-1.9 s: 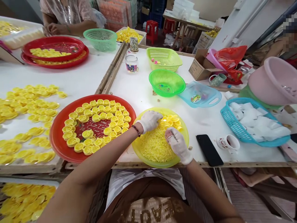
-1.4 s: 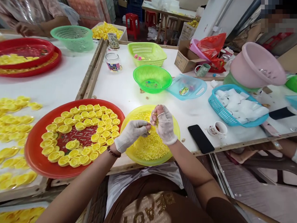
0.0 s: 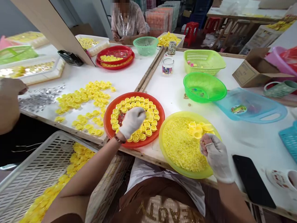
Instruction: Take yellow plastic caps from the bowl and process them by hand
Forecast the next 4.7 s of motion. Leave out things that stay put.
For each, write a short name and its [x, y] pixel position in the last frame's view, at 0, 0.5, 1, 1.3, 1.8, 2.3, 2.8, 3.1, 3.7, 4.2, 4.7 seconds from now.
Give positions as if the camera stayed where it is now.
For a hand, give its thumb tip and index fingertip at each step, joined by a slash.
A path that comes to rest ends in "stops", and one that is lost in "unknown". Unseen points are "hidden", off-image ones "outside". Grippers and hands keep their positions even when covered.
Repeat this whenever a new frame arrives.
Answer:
yellow plastic cap: [147, 114] [134, 114] [124, 114] [124, 114] [124, 114] [124, 114] [124, 114] [124, 114] [124, 114] hidden hidden
left hand: [144, 114]/[146, 115] [124, 110]/[122, 110] [191, 124]/[188, 127] [187, 122]/[185, 124] [195, 133]/[191, 135] [192, 131]/[189, 131] [191, 132]/[187, 134] [189, 132]/[185, 135] [119, 107]/[119, 110] [117, 111]/[119, 114] [124, 117]/[122, 120]
right hand: [204, 136]/[204, 142] [188, 145]/[188, 145] [190, 142]/[189, 135] [212, 132]/[207, 140] [220, 116]/[209, 123] [200, 134]/[201, 136] [198, 138]/[198, 135] [194, 139]/[192, 135] [143, 131]/[139, 128] [129, 127]/[126, 124] [137, 125]/[136, 123]

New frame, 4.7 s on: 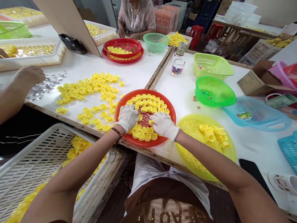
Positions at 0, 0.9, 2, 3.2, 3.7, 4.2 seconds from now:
yellow plastic cap: hidden hidden hidden [213, 136] [154, 110] hidden
left hand: [138, 114]/[135, 116] [138, 131]/[138, 129] unknown
right hand: [152, 123]/[150, 121] [142, 115]/[137, 110] [197, 149]/[195, 140] [236, 127]/[230, 133] [213, 141]/[212, 144] [197, 145]/[196, 137]

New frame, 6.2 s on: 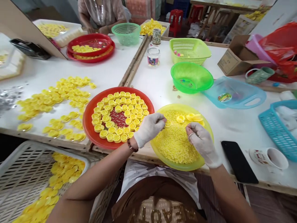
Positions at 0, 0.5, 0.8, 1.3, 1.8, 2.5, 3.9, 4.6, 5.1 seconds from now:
yellow plastic cap: [168, 123] [150, 122] [140, 122] [125, 122] stops
yellow plastic cap: hidden hidden hidden [183, 115] [185, 129] [182, 128] hidden hidden hidden
yellow plastic cap: hidden hidden hidden hidden hidden hidden [191, 116] [183, 130] [181, 129]
left hand: [165, 120]/[164, 125] [120, 119]/[119, 121] [135, 115]/[132, 118] [179, 114]/[178, 116] [185, 128]/[182, 128] [182, 128]/[179, 128] [190, 113]/[187, 116] [184, 127]/[180, 129] [182, 127]/[179, 129]
right hand: [186, 129]/[186, 130] [179, 134]/[178, 133] [170, 140]/[171, 137] [203, 117]/[198, 127] [209, 106]/[198, 116] [187, 126]/[187, 130] [180, 127]/[177, 125] [205, 105]/[196, 116] [194, 118]/[194, 122]

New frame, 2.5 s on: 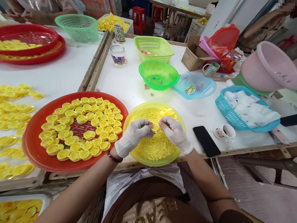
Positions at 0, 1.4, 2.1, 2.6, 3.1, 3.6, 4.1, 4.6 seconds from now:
yellow plastic cap: hidden [164, 113] [156, 128] [155, 127] [147, 127] [75, 132] hidden hidden
yellow plastic cap: hidden hidden hidden [158, 116] [158, 116] [158, 116] [158, 116] [158, 123]
left hand: [155, 126]/[153, 127] [163, 110]/[161, 114] [156, 126]/[154, 128] [155, 126]/[153, 128] [145, 126]/[143, 129] [70, 131]/[71, 134] [143, 114]/[145, 116] [157, 119]/[153, 121]
right hand: [160, 124]/[161, 128] [154, 126]/[151, 125] [169, 101]/[164, 113] [163, 115]/[165, 119] [161, 128]/[160, 129] [157, 131]/[156, 132] [145, 140]/[150, 143] [173, 106]/[171, 115]

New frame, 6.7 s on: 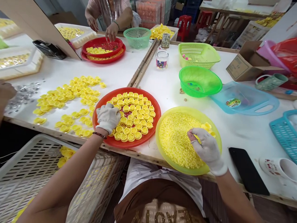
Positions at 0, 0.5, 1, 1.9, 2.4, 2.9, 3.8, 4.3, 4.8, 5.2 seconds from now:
yellow plastic cap: hidden [209, 125] [198, 119] [183, 126] [183, 128] [157, 115] hidden hidden hidden hidden
yellow plastic cap: hidden [210, 132] [210, 132] [210, 132] [210, 132] [210, 132] [210, 132] [210, 132] [200, 121] [188, 131]
left hand: [119, 112]/[118, 114] [187, 115]/[184, 120] [193, 117]/[191, 118] [179, 123]/[177, 125] [178, 126]/[173, 131] [152, 113]/[150, 117] [126, 112]/[125, 115] unknown
right hand: [189, 136]/[188, 134] [175, 141]/[178, 144] [217, 119]/[213, 128] [205, 122]/[201, 129] [180, 129]/[180, 126] [194, 131]/[192, 131] [191, 135]/[189, 136] [173, 142]/[177, 140] [193, 132]/[193, 141] [220, 108]/[207, 120]

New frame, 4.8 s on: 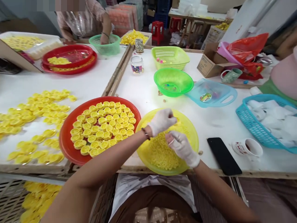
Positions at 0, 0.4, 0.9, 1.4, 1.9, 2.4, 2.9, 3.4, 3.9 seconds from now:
yellow plastic cap: [177, 121] [167, 132] [165, 133] [162, 136] [104, 123] hidden hidden hidden hidden
left hand: [169, 115]/[167, 113] [168, 129]/[164, 136] [166, 128]/[162, 132] [157, 133]/[154, 138] [95, 123]/[96, 128] [88, 120]/[89, 123] [93, 119]/[95, 121] [96, 119]/[96, 122] [74, 161]/[69, 165]
right hand: [167, 134]/[169, 143] [183, 108]/[177, 121] [181, 118]/[180, 129] [157, 135]/[156, 137] [133, 124]/[130, 126] [107, 121]/[101, 122] [111, 118]/[103, 118] [121, 123]/[113, 119] [163, 136]/[159, 131]

